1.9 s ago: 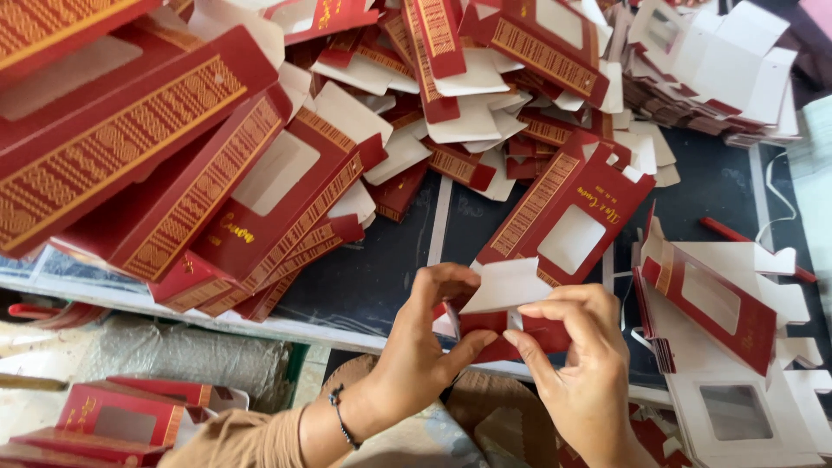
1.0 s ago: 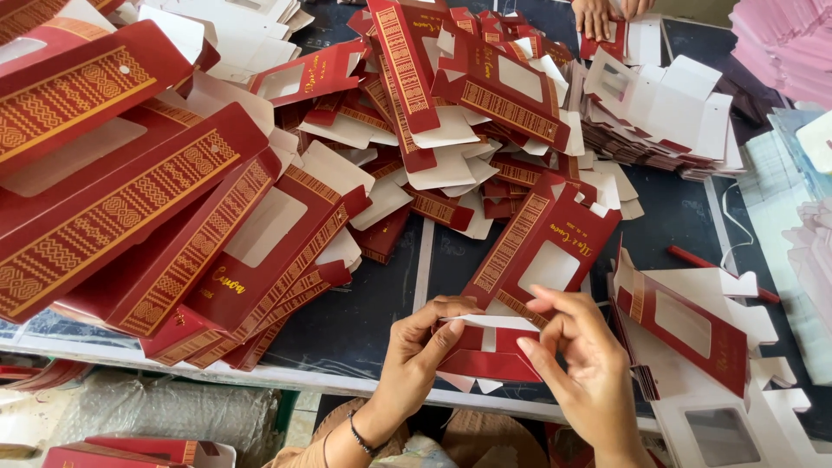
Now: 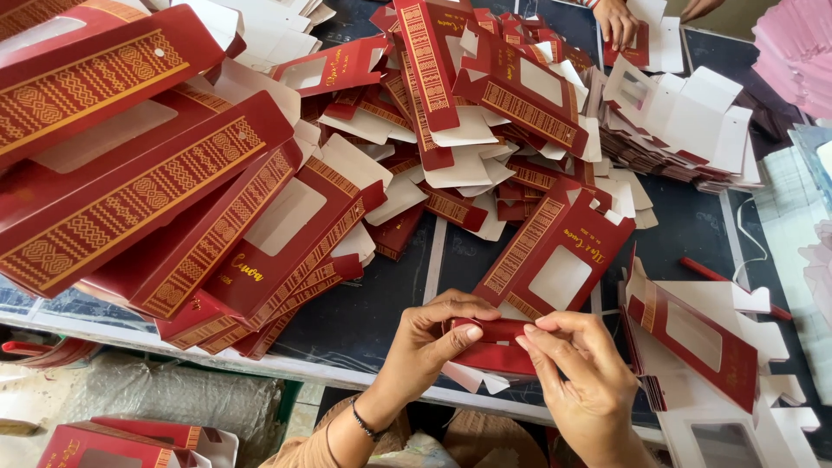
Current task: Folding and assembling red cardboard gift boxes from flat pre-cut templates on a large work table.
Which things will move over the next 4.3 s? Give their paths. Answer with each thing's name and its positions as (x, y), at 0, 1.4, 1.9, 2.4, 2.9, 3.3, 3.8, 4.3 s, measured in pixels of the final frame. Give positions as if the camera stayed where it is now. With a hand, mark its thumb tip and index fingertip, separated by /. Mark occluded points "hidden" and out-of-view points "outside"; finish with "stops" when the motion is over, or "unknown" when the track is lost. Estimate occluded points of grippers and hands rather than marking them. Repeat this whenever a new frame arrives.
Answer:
red cardboard gift box with window: (497, 348) (509, 337) (513, 338) (516, 335) (514, 336) (519, 335) (515, 339) (512, 340)
left hand: (480, 327)/(495, 316) (490, 325)/(499, 306) (484, 327)/(509, 307) (491, 327)/(508, 317) (486, 325)/(510, 316) (496, 318)/(489, 323) (496, 324)/(509, 324) (521, 363)/(515, 344)
right hand: (520, 337)/(526, 331) (532, 326)/(537, 323) (543, 332)/(545, 329) (536, 352)/(535, 341) (537, 351)/(534, 333) (542, 355)/(547, 323) (535, 328)/(535, 338) (535, 332)/(531, 341)

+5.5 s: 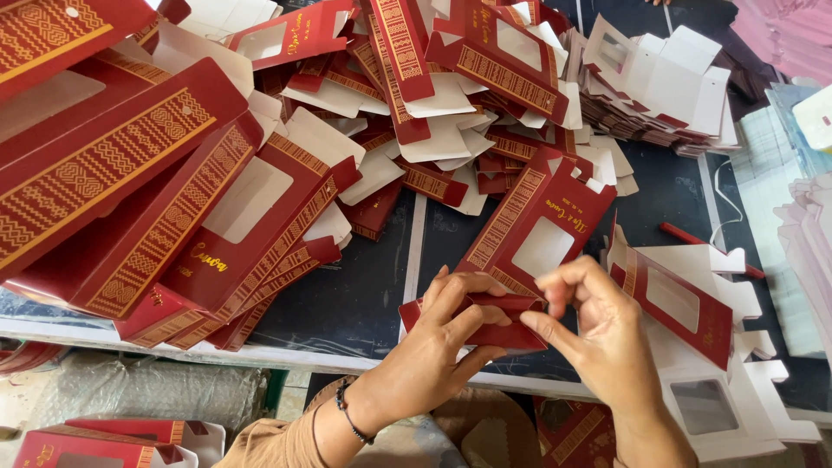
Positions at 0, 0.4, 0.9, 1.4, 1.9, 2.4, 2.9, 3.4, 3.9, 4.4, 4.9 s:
red cardboard gift box with window: (501, 325) (498, 327) (501, 330) (501, 327) (501, 333) (500, 333) (499, 337) (498, 337) (499, 333) (498, 328) (485, 310)
left hand: (505, 345)/(503, 323) (505, 346)/(503, 325) (506, 350)/(504, 324) (503, 350)/(502, 322) (503, 354)/(504, 329) (502, 354)/(507, 331) (502, 360)/(510, 342) (498, 361)/(505, 322) (498, 360)/(503, 319) (488, 362)/(489, 318) (459, 313)/(456, 258)
right hand: (524, 315)/(528, 294) (514, 310)/(508, 309) (528, 321)/(512, 315) (523, 317)/(510, 308) (521, 322)/(511, 309) (521, 321)/(514, 309) (523, 343)/(523, 326) (521, 332)/(516, 321) (526, 329)/(522, 326) (539, 329)/(507, 324) (558, 346)/(549, 287)

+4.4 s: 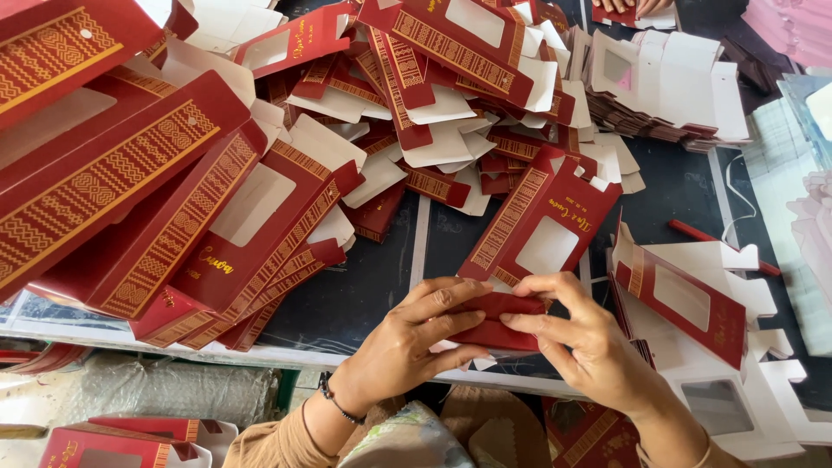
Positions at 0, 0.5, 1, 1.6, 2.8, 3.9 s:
red cardboard gift box with window: (494, 325) (479, 306) (514, 301) (520, 344) (504, 271) (473, 282)
left hand: (483, 358)/(484, 314) (454, 309)/(451, 256) (457, 330)/(439, 263) (421, 305)/(434, 259) (467, 303)/(466, 267) (445, 300)/(439, 275)
right hand: (536, 326)/(504, 321) (557, 344)/(550, 285) (574, 332)/(583, 310) (599, 342)/(600, 319) (519, 305)/(515, 278) (499, 341)/(529, 304)

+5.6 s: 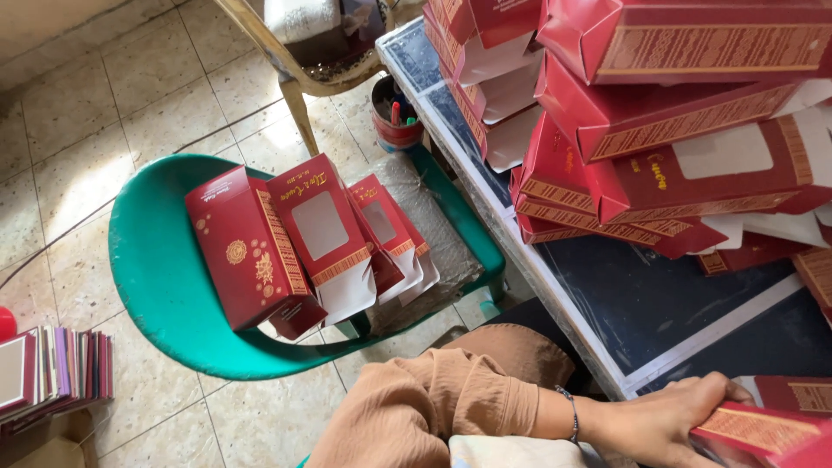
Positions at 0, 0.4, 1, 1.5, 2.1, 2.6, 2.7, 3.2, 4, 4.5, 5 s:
red cardboard gift box with window: (767, 439) (758, 395) (297, 177) (292, 196) (399, 229) hidden hidden hidden hidden hidden hidden
red cardboard gift box with window: (793, 394) (793, 394) (793, 394) (793, 394) (793, 394) (818, 420) (812, 423) (751, 423) (669, 392) (703, 462) (708, 441)
left hand: outside/(745, 404) (704, 433)/(732, 323) (267, 142)/(268, 125) (265, 169)/(230, 178) (584, 290)/(591, 261) (789, 431)/(799, 371) (819, 448)/(815, 359) outside outside outside outside

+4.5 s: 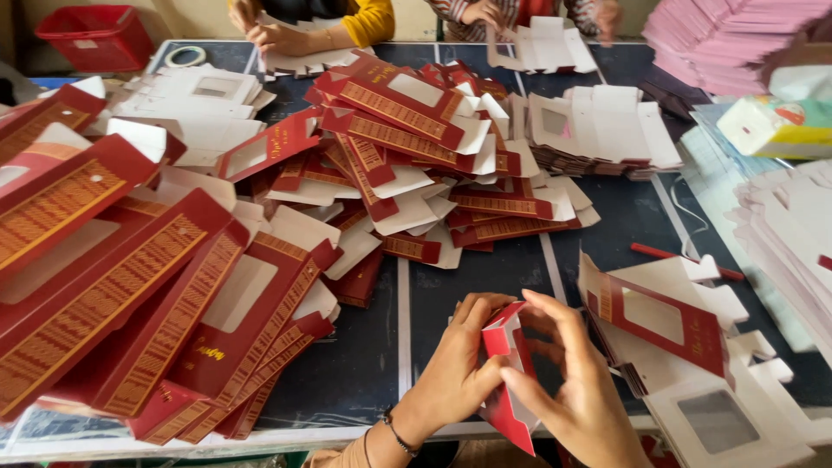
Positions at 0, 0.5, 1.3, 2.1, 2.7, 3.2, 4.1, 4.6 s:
red cardboard gift box with window: (510, 374) (500, 358) (497, 365) (507, 371) (479, 378) (459, 378) (466, 394) (471, 398)
left hand: (510, 351)/(514, 305) (493, 322)/(490, 309) (478, 327)/(484, 313) (479, 334)/(498, 315) (436, 353)/(461, 329) (475, 438)/(473, 408) (489, 450)/(489, 436) (480, 443)/(483, 431)
right hand: (517, 365)/(529, 296) (541, 339)/(517, 343) (526, 407)/(534, 401) (524, 385)/(530, 385) (495, 386)/(501, 380) (495, 397)/(507, 398) (501, 415)/(516, 419) (509, 420)/(507, 421)

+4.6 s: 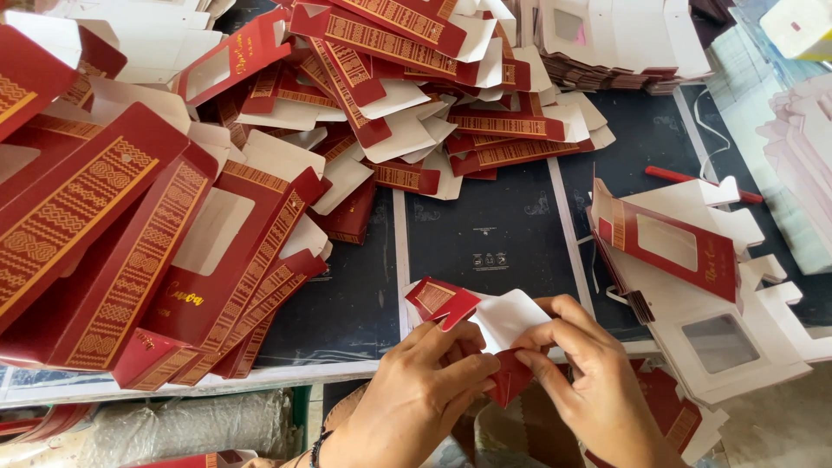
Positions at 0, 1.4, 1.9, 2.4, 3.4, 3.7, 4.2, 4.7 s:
red cardboard gift box with window: (481, 331) (477, 325) (476, 323) (474, 327) (498, 330) (482, 345) (481, 319) (462, 299)
left hand: (491, 376)/(494, 364) (489, 385)/(487, 344) (493, 401)/(491, 345) (482, 376)/(480, 344) (457, 345)/(470, 309) (461, 339)/(476, 302) (466, 323)/(481, 287) (447, 309)/(456, 295)
right hand: (520, 352)/(518, 352) (497, 348)/(490, 353) (499, 345)/(492, 349) (512, 348)/(493, 334) (511, 271)/(511, 296) (504, 290)/(505, 314) (501, 275)/(499, 296) (481, 319)/(465, 302)

